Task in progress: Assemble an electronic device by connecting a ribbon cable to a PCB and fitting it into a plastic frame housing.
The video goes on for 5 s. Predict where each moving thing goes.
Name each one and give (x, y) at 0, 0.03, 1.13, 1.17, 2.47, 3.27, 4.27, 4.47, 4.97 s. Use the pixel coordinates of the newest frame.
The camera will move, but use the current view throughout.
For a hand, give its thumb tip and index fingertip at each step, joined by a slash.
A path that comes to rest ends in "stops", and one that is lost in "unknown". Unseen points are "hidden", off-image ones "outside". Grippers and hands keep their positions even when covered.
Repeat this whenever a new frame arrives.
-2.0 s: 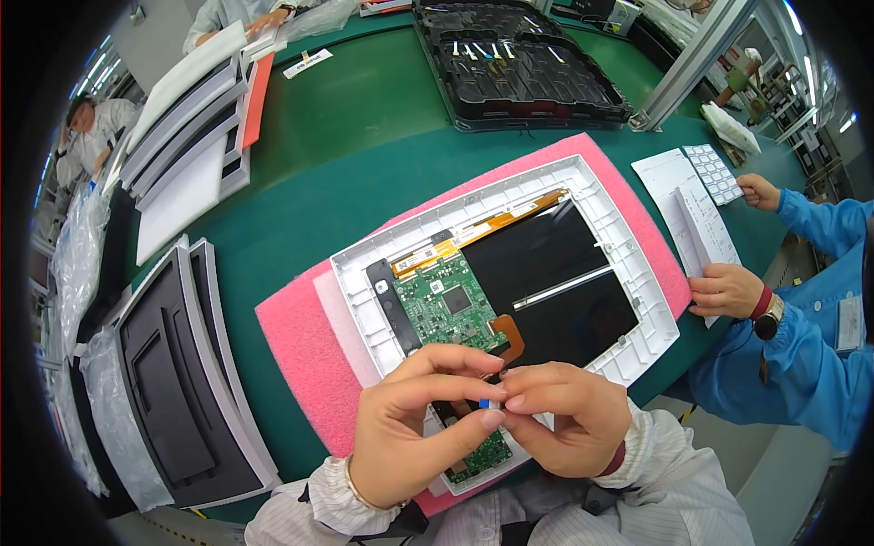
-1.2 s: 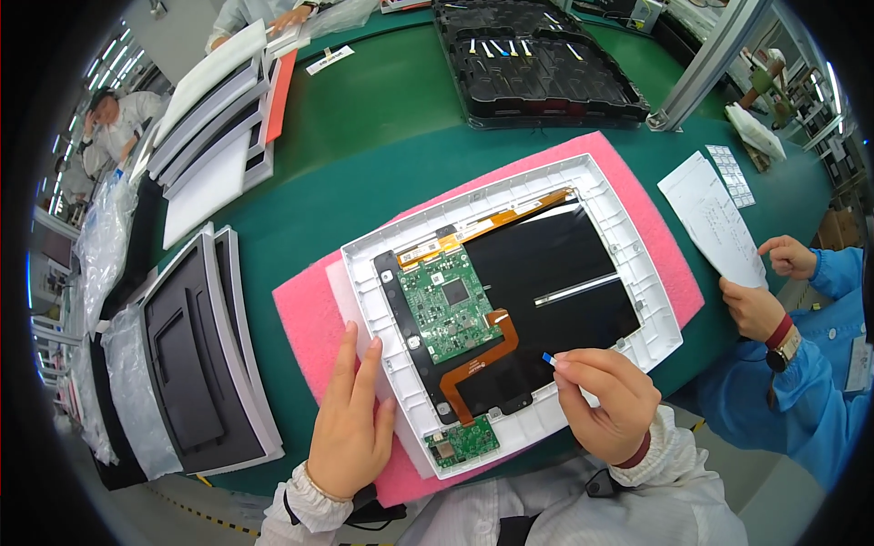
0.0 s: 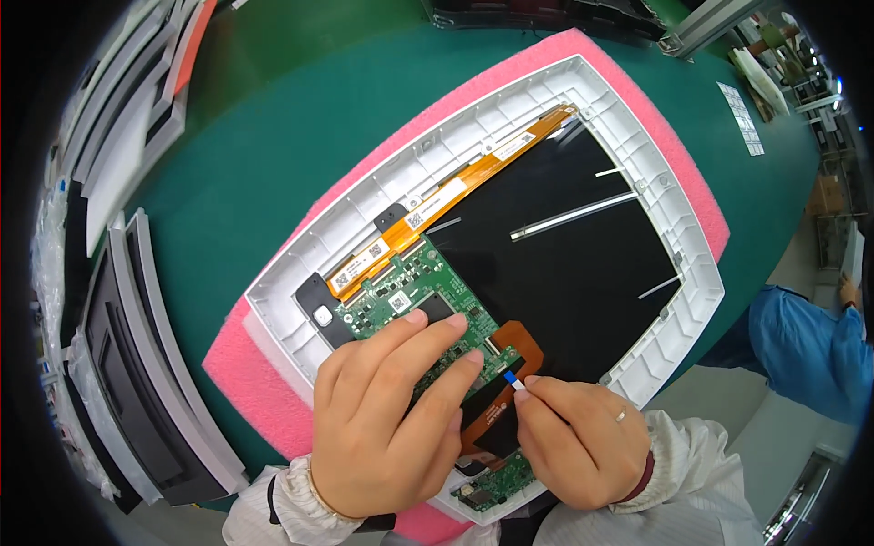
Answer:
left hand: (438, 411)/(465, 360) (441, 415)/(468, 363) (448, 418)/(473, 363) (448, 418)/(473, 363) (452, 416)/(474, 363) (454, 416)/(477, 362) (458, 414)/(478, 362) stops
right hand: (534, 407)/(527, 392) (535, 407)/(528, 393) (535, 402)/(527, 391) (535, 402)/(526, 390) (518, 397)/(520, 379) (511, 397)/(520, 373) (516, 397)/(524, 371) (523, 394)/(527, 373) (527, 380)/(526, 369)

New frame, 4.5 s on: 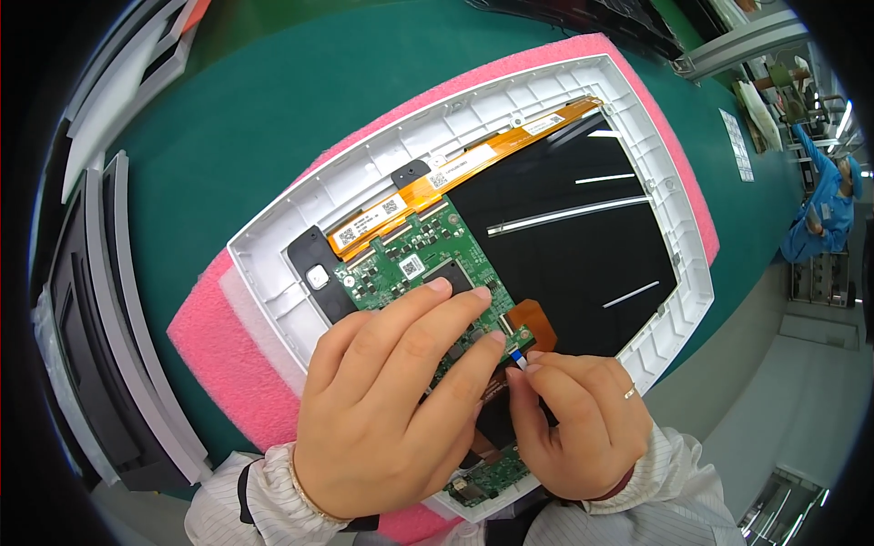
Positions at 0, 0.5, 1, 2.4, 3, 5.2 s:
right hand: (524, 383)/(533, 361) (527, 370)/(535, 356) (526, 367)/(535, 351) (586, 373)/(602, 363) (526, 375)/(542, 359) (525, 364)/(539, 374)

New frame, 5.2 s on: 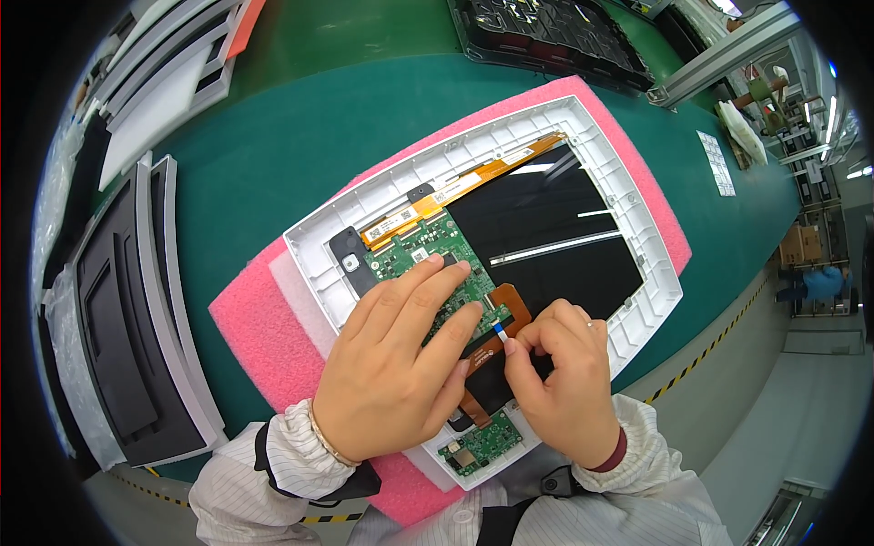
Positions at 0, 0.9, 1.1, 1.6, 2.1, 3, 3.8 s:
right hand: (510, 349)/(522, 356) (529, 367)/(529, 339) (521, 388)/(518, 346) (510, 392)/(509, 352) (512, 387)/(512, 349) (511, 389)/(513, 350) (549, 375)/(554, 334)

